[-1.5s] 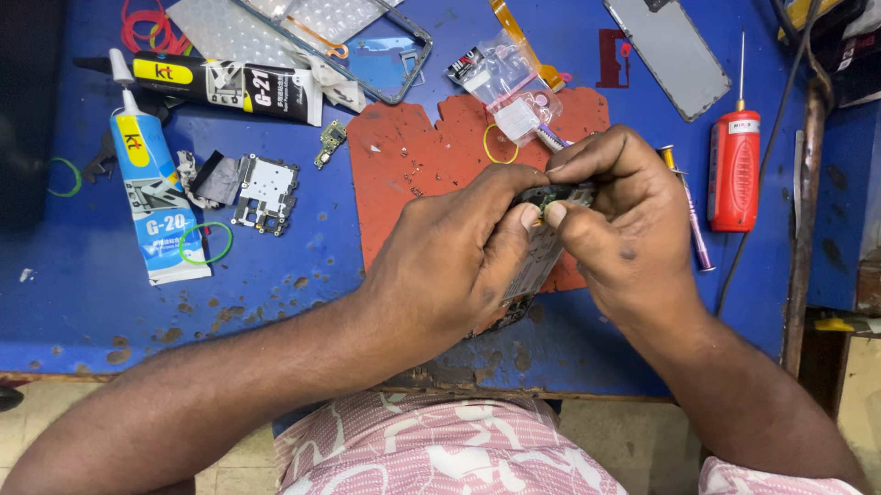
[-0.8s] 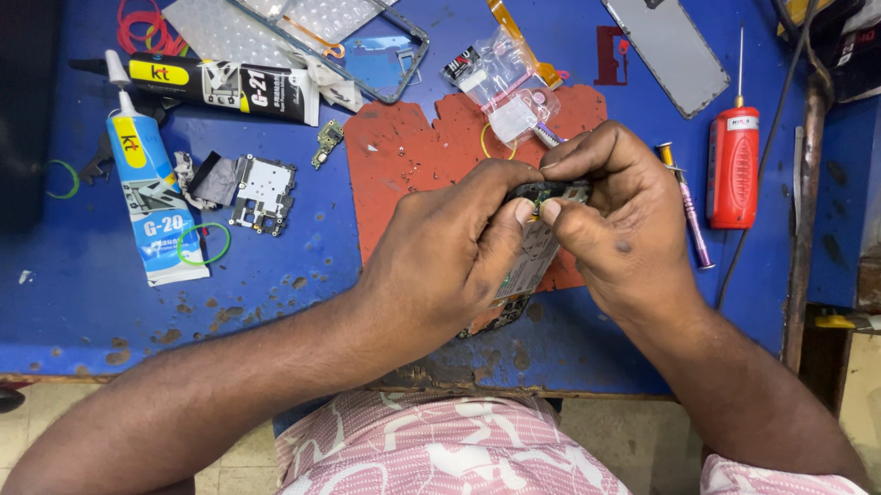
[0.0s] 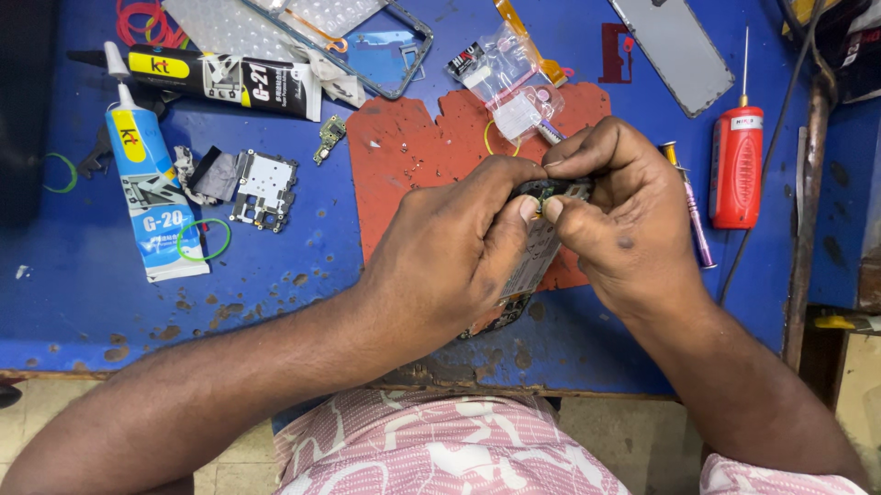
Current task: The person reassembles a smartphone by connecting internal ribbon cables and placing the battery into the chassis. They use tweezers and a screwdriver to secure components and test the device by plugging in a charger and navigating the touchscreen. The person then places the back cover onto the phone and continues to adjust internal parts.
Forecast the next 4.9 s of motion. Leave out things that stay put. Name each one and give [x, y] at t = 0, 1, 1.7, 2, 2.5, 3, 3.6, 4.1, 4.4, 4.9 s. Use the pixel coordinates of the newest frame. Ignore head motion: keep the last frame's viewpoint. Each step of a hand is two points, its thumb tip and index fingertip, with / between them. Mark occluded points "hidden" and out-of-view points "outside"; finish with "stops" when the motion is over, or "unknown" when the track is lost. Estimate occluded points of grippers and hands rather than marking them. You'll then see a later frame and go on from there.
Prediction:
opened smartphone: [530, 256] [520, 255] [515, 258] [513, 260] [512, 260] [508, 262] [503, 259] [505, 262] [500, 260] [484, 265]
left hand: [528, 206]/[536, 183] [506, 194]/[522, 175] [506, 197]/[523, 167] [506, 197]/[516, 172] [505, 197]/[516, 179] [499, 199]/[512, 184] [493, 195]/[516, 172] [491, 199]/[518, 170] [489, 200]/[517, 171] [483, 214]/[499, 181]
right hand: [550, 209]/[567, 173] [550, 209]/[554, 173] [543, 214]/[550, 190] [543, 216]/[549, 192] [539, 217]/[548, 190] [537, 220]/[546, 194] [538, 206]/[539, 186] [550, 199]/[543, 180] [547, 200]/[544, 179] [526, 213]/[532, 203]

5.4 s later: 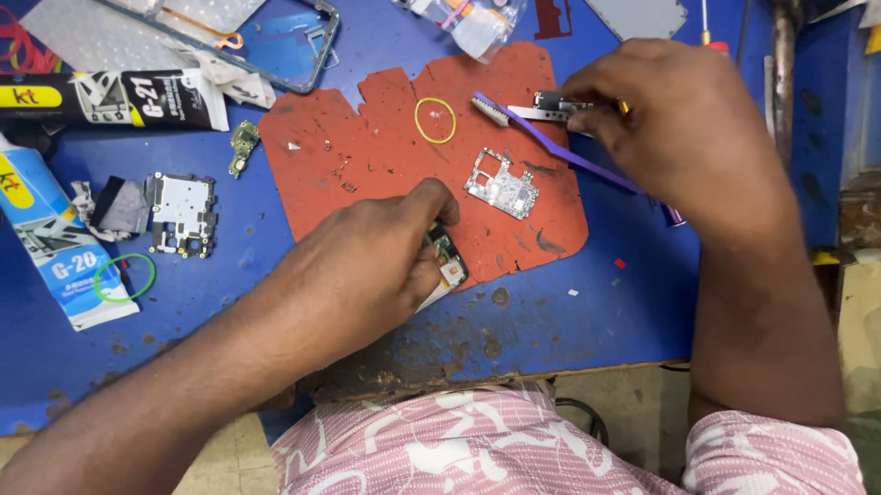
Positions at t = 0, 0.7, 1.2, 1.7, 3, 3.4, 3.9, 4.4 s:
opened smartphone: [440, 264] [366, 263] [380, 260] [374, 232] stops
metal tweezers: [553, 115] [567, 113] [580, 110] [540, 177] [530, 174] [532, 175] stops
left hand: [432, 262]/[437, 221] [403, 296]/[445, 228] [403, 308]/[424, 258] [390, 293]/[437, 237] [407, 287]/[433, 243] stops
right hand: [583, 116]/[573, 87] [617, 112]/[603, 71] [611, 93]/[594, 105] [501, 218]/[512, 194] [494, 217]/[510, 193] [496, 217]/[512, 193] [497, 218]/[513, 194] [501, 216]/[519, 189]

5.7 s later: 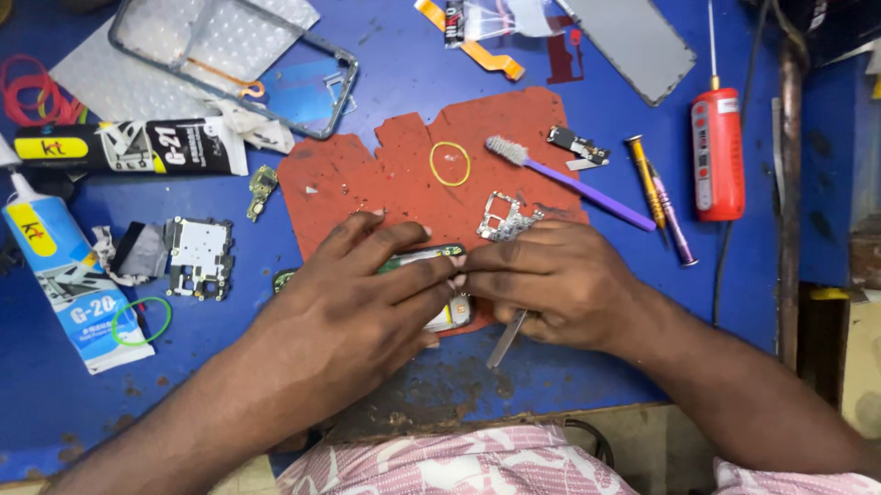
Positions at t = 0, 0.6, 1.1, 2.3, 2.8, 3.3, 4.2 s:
opened smartphone: [392, 279] [396, 291] [400, 298] [396, 282] [394, 279] [389, 277] [388, 276]
metal tweezers: [509, 334] [532, 337] [509, 340] [519, 343] [539, 337] [509, 336] [517, 333]
left hand: [423, 337]/[453, 280] [418, 338]/[443, 271] [413, 343]/[441, 258] [417, 334]/[451, 272] [406, 335]/[453, 275] [415, 341]/[457, 286] [409, 333]/[455, 283]
right hand: [489, 307]/[471, 283] [505, 303]/[482, 275] [488, 294]/[464, 280] [484, 297]/[471, 283] [505, 290]/[485, 267] [490, 293]/[468, 270] [497, 293]/[468, 264]

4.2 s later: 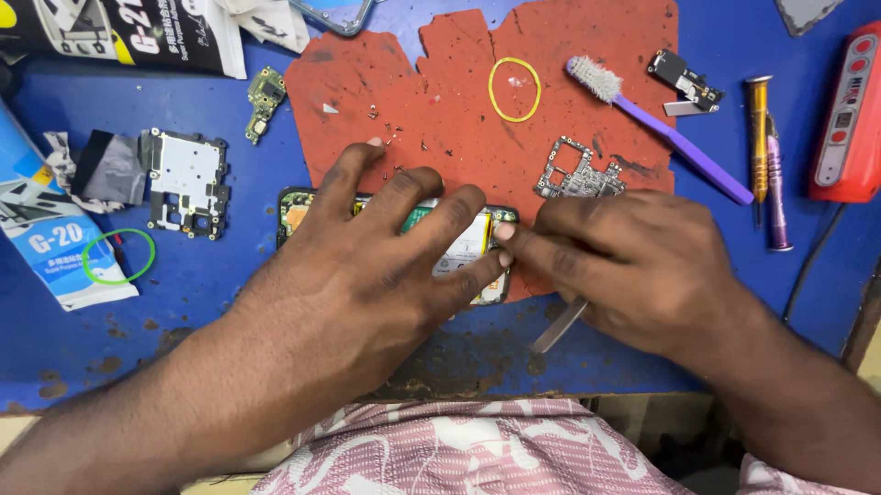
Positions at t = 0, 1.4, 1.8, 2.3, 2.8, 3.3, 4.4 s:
opened smartphone: [409, 239] [455, 292] [497, 314] [545, 316] [465, 141] [486, 202] [575, 160]
metal tweezers: [562, 323] hidden hidden hidden hidden hidden [787, 468]
left hand: [430, 309]/[492, 255] [465, 346]/[524, 222] [332, 184]/[345, 126] [432, 305]/[450, 296] [497, 221]/[499, 135] [517, 256]/[509, 181] [530, 232]/[552, 167]
right hand: [539, 269]/[511, 233] [528, 313]/[510, 306] [602, 331]/[613, 352] [667, 273]/[734, 305] [555, 268]/[584, 227] [589, 271]/[595, 264] outside

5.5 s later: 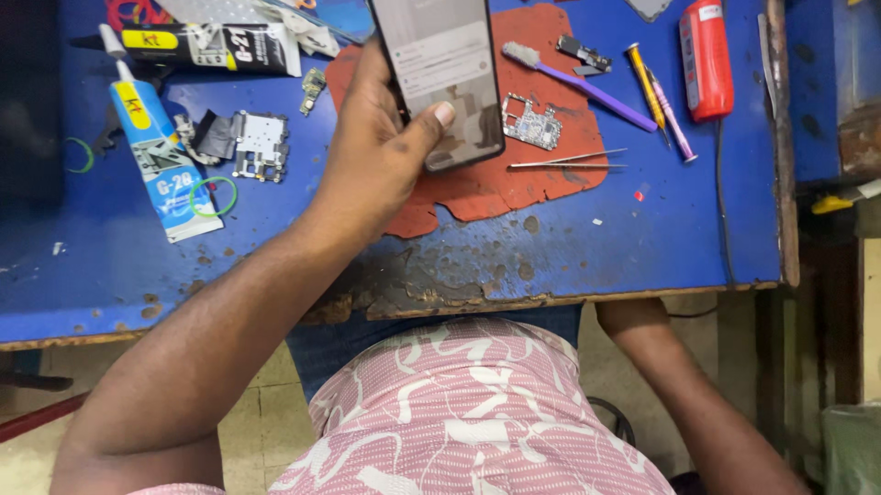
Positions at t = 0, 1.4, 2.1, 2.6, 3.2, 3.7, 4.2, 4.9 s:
opened smartphone: [440, 62] [407, 52] [401, 53] [391, 42] [402, 30] [413, 42] [425, 38] [442, 23]
black charging cable: hidden [587, 350] [540, 283] [535, 278] [513, 264] stops
left hand: [448, 106]/[430, 32] [421, 79]/[394, 3] [433, 95]/[380, 18] [438, 105]/[382, 27] [443, 122]/[389, 9] [438, 126]/[396, 21] [445, 129]/[402, 3] [436, 131]/outside
right hand: [593, 277]/[585, 257] [590, 341]/[571, 313] [491, 162]/[485, 166] [486, 164]/[480, 170] [540, 20]/[525, 13] [501, 138]/[478, 84] [496, 148]/[483, 85] [499, 136]/[489, 71]

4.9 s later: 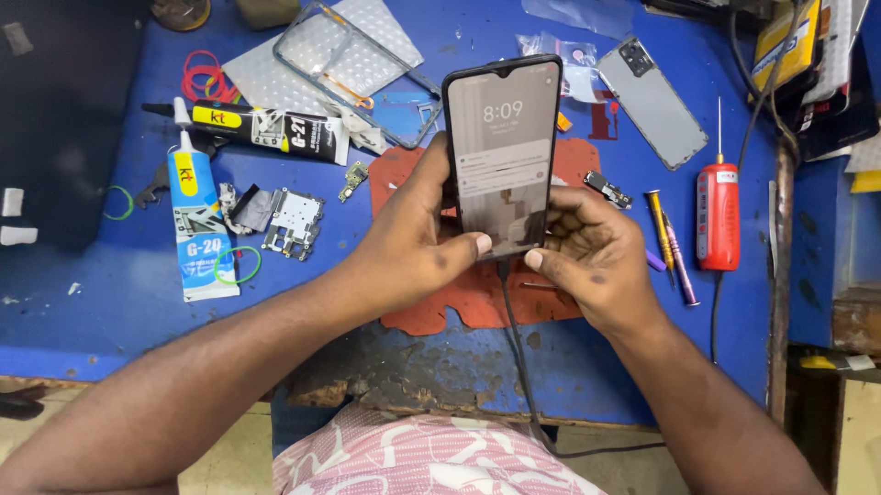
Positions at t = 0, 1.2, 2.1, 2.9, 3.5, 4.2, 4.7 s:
opened smartphone: [501, 158] [492, 171] [502, 160] [445, 177] [439, 176] [445, 182] [442, 184]
left hand: [481, 243]/[485, 131] [474, 248]/[476, 141] [492, 239]/[482, 137] [487, 228]/[502, 147] [484, 228]/[501, 148] [481, 234]/[501, 152] [479, 232]/[493, 153]
right hand: [531, 253]/[531, 198] [526, 261]/[525, 208] [536, 244]/[536, 207] [593, 219]/[599, 210] [539, 245]/[533, 230] [533, 250]/[535, 235] [527, 249]/[521, 226]

